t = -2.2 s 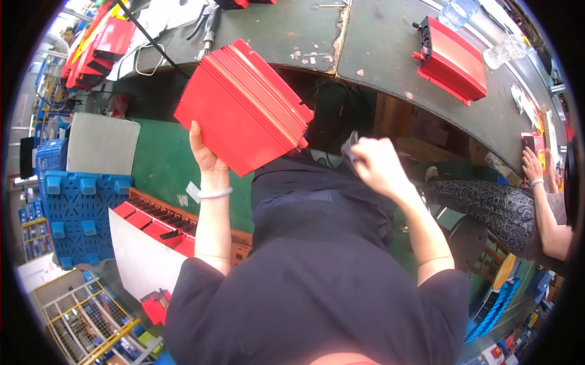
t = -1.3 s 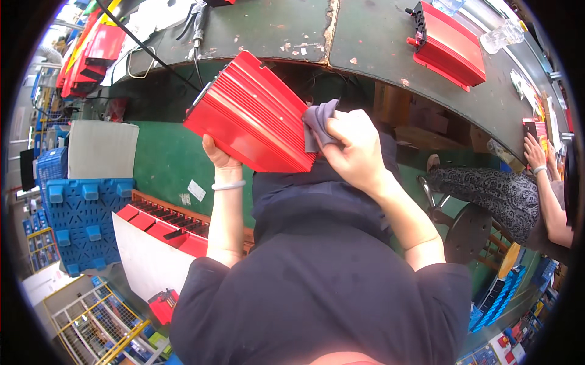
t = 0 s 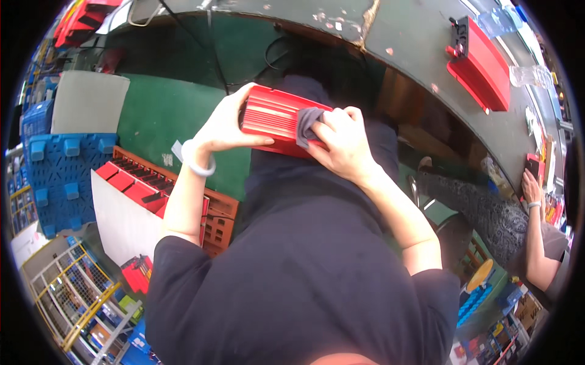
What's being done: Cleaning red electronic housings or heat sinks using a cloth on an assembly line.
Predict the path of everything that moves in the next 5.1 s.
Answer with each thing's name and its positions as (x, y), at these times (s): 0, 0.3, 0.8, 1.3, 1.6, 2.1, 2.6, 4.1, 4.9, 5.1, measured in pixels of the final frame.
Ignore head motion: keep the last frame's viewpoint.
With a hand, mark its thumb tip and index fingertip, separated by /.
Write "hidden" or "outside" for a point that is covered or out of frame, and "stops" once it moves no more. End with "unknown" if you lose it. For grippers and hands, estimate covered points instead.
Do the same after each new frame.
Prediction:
red power inverter housing: (282, 121) (299, 134) (296, 145) (295, 148) (301, 150) (293, 141) (328, 126) (301, 124) (299, 141) (298, 141)
gray cleaning cloth: (309, 126) (358, 133) (341, 133) (311, 144) (355, 131) (344, 121) (259, 135) (330, 84) (355, 133) (323, 140)
left hand: (271, 140)/(269, 91) (275, 156)/(268, 113) (286, 164)/(277, 124) (290, 167)/(281, 128) (286, 170)/(274, 132) (278, 166)/(266, 123) (282, 159)/(259, 92) (280, 151)/(262, 82) (280, 163)/(255, 97) (282, 161)/(260, 95)
right hand: (307, 142)/(311, 120) (363, 145)/(361, 138) (342, 147)/(338, 134) (328, 154)/(320, 139) (368, 139)/(360, 129) (340, 130)/(343, 124) (281, 144)/(271, 132) (340, 100)/(345, 93) (357, 152)/(359, 143) (333, 159)/(332, 150)

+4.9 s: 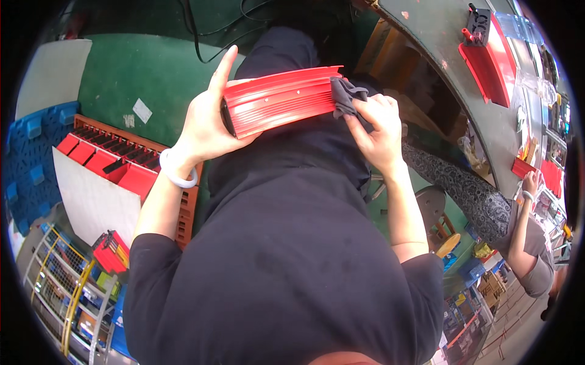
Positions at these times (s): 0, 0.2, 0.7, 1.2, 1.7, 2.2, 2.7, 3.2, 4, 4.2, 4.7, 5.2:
red power inverter housing: (282, 100) (281, 100) (286, 98) (284, 96) (284, 90) (275, 99) (253, 76) (250, 65) (332, 65) (343, 72) (344, 99) (366, 8)
gray cleaning cloth: (346, 96) (310, 100) (315, 98) (308, 96) (353, 73) (324, 88) (387, 70) (374, 63) hidden hidden hidden (530, 84)
left hand: (257, 125)/(232, 46) (259, 123)/(238, 44) (262, 121)/(245, 41) (261, 120)/(243, 38) (252, 121)/(229, 39) (255, 125)/(231, 45) (200, 106)/(203, 56) (174, 76)/(204, 41) outside/(311, 21) outside/(319, 25) outside/(346, 43) outside
right hand: (346, 117)/(350, 107) (319, 123)/(320, 113) (323, 122)/(324, 111) (320, 119)/(321, 109) (361, 86)/(357, 85) (326, 114)/(332, 104) (396, 77)/(389, 66) (381, 66)/(377, 54) (383, 70)/(352, 56) (391, 76)/(364, 60) (398, 65)/(373, 58) (529, 91)/(530, 75)

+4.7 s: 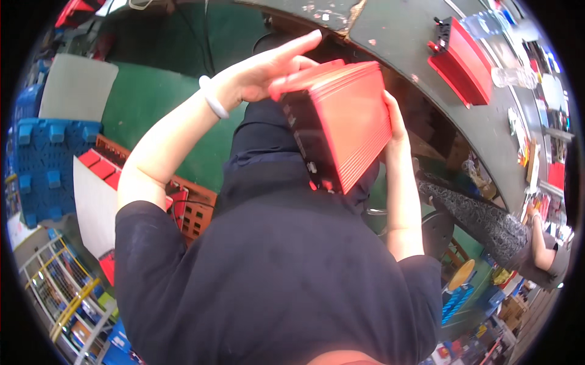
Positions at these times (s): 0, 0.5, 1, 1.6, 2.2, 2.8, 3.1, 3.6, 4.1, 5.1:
red power inverter housing: (336, 123) (328, 41) (300, 5) outside (371, 9) (460, 68) stops
gray cleaning cloth: hidden (485, 63) (332, 52) (341, 88) (328, 98) (332, 98) (317, 90) (327, 49) outside (301, 49)
red power inverter housing: hidden hidden outside outside outside outside outside outside outside (246, 66)
left hand: (316, 40)/(333, 75) (264, 22)/(291, 25) outside outside outside outside outside outside outside (232, 82)/(231, 52)
right hand: (382, 92)/(361, 89) (485, 70)/(484, 56) (338, 67)/(337, 38) (337, 89)/(337, 78) (331, 96)/(331, 87) (335, 94)/(333, 88) (320, 86)/(318, 81) (332, 43)/(322, 34) outside (306, 52)/(302, 41)

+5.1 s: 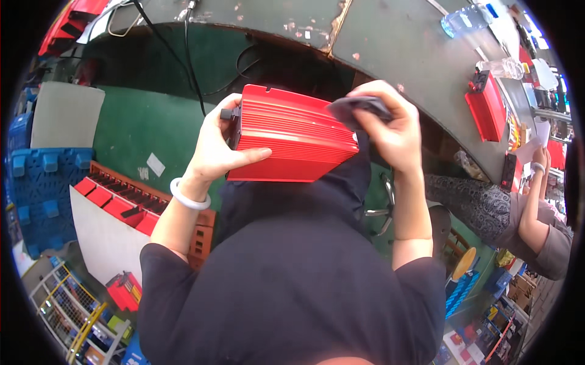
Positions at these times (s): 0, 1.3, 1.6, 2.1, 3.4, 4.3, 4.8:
gray cleaning cloth: (356, 109) (347, 124) (265, 96) (274, 117) (354, 110) (308, 113) (348, 174)
red power inverter housing: (292, 135) (295, 143) (284, 152) (285, 149) (253, 136) (245, 126) (228, 79)
left hand: (271, 153)/(260, 103) (277, 161)/(267, 116) (283, 163)/(274, 112) (278, 159)/(270, 114) (184, 131)/(215, 109) (195, 119)/(217, 100) (170, 90)/(203, 66)
right hand: (362, 113)/(359, 98) (357, 120)/(358, 112) (287, 120)/(273, 108) (297, 125)/(285, 114) (381, 91)/(367, 89) (307, 137)/(300, 114) (353, 149)/(345, 138)

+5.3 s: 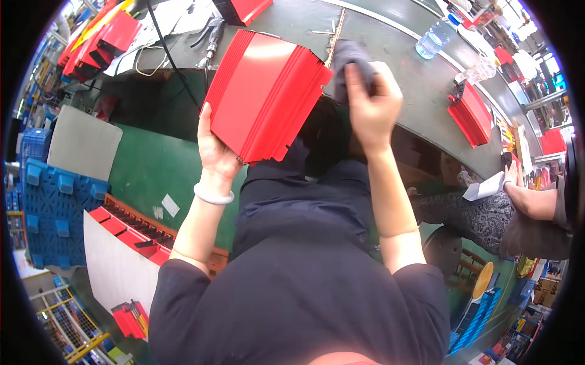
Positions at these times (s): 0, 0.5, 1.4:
gray cleaning cloth: (351, 68) (327, 93) (375, 78)
left hand: (206, 104)/(236, 89) (208, 100)/(231, 91) (216, 89)/(241, 85)
right hand: (353, 70)/(355, 70) (328, 123)/(320, 112) (381, 71)/(385, 64)

